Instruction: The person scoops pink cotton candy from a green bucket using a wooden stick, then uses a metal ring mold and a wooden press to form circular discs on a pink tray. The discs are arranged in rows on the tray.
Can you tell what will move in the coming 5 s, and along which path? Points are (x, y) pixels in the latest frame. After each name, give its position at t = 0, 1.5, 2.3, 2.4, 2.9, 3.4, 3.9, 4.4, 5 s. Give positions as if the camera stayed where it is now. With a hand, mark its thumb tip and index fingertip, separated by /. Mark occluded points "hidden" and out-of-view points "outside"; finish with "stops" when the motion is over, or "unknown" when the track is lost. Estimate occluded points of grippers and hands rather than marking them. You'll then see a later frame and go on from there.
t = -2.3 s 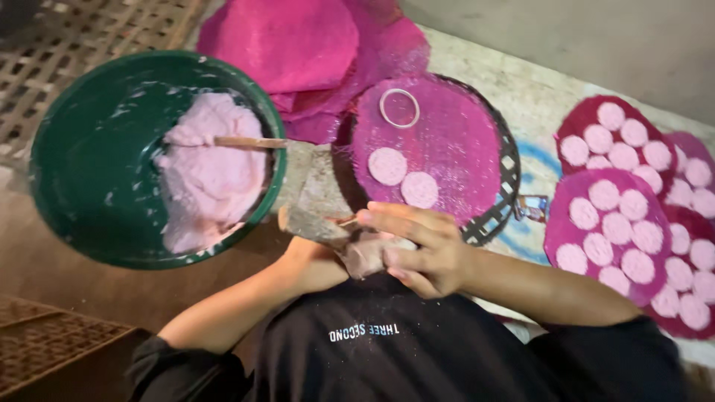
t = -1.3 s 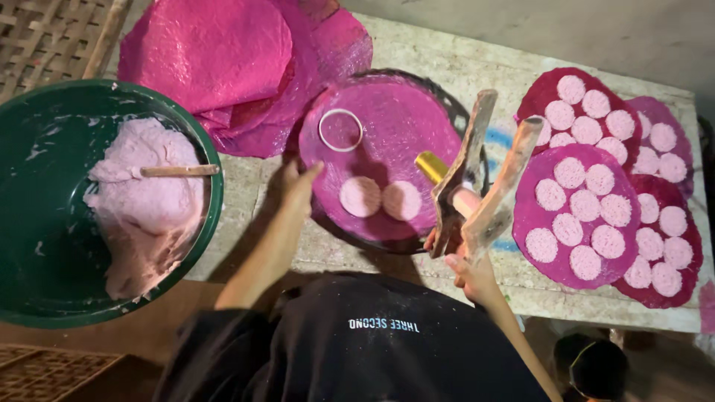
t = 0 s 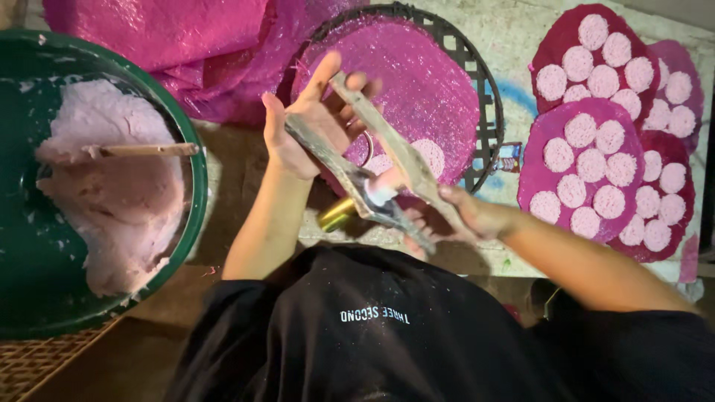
wooden dough press with brass nozzle: (374, 179) (353, 127) (369, 118) (410, 113) (533, 138) (531, 138) (491, 126) (372, 111) (367, 103)
ring mold: (352, 148) (352, 148) (352, 148) (352, 151) (354, 94) (361, 100) (354, 130) (349, 137) (349, 137)
left hand: (269, 95)/(336, 53) (273, 59)/(282, 64) (312, 99)/(309, 56) (346, 155)/(335, 89) (349, 116)/(329, 44) (332, 151)/(333, 109) (351, 149)/(338, 112) (252, 49)/(291, 63) (268, 52)/(293, 67)
right hand: (444, 183)/(404, 209) (403, 137)/(407, 170) (430, 167)/(402, 162) (463, 176)/(423, 160) (549, 203)/(498, 164) (544, 203)/(494, 165) (513, 189)/(465, 165) (418, 111)/(428, 153) (410, 108)/(423, 131)

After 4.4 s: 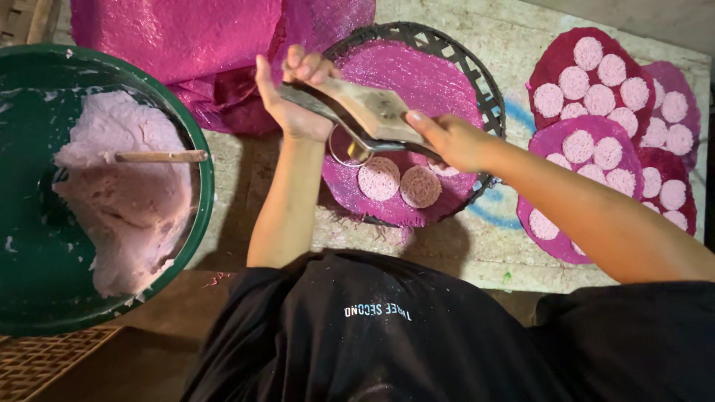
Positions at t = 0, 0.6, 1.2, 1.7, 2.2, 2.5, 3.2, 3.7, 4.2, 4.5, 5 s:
wooden dough press with brass nozzle: (369, 117) (364, 111) (356, 109) (367, 103) (417, 86) (352, 209) outside (74, 271) outside (31, 242) outside
flat wooden stick: (155, 156) (155, 156) (155, 156) (155, 156) (155, 156) (155, 156) (155, 156) (155, 156) (137, 189) (79, 238) (41, 218)
left hand: (254, 60)/(291, 72) (270, 63)/(293, 77) (263, 56)/(291, 73) (278, 58)/(322, 64) (338, 134)/(331, 77) (397, 257)/(414, 241) (240, 401)/(242, 354) (109, 319)/(126, 290) outside (44, 247)/outside outside
right hand: (413, 117)/(423, 158) (405, 115)/(419, 138) (402, 113)/(412, 138) (412, 112)/(422, 139) (452, 117)/(442, 144) (416, 250)/(429, 211) outside/(348, 391) (85, 166)/(23, 169) (179, 192)/(167, 183) (120, 237)/(95, 230) (143, 224)/(103, 214)

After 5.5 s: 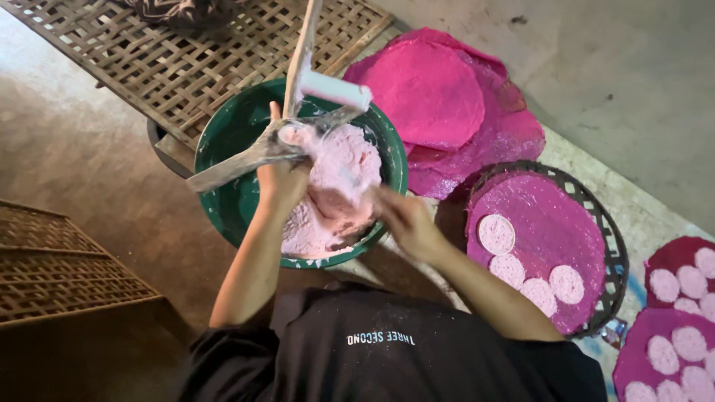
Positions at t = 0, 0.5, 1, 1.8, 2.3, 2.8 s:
wooden dough press with brass nozzle: (290, 128) (306, 160) (209, 151) (462, 305) (557, 259) (529, 233)
flat wooden stick: (366, 190) (346, 177) (347, 186) (331, 200) stops
left hand: (310, 148)/(274, 104) (311, 177)/(298, 135) (242, 167)/(238, 156) (456, 312)/(462, 298) (562, 247)/(587, 236) (494, 153)/(507, 173)
right hand: (372, 209)/(364, 185) (378, 184)/(368, 179) (384, 204)/(370, 182) (512, 330)/(523, 311) (615, 306)/(549, 318) (563, 267)/(537, 291)

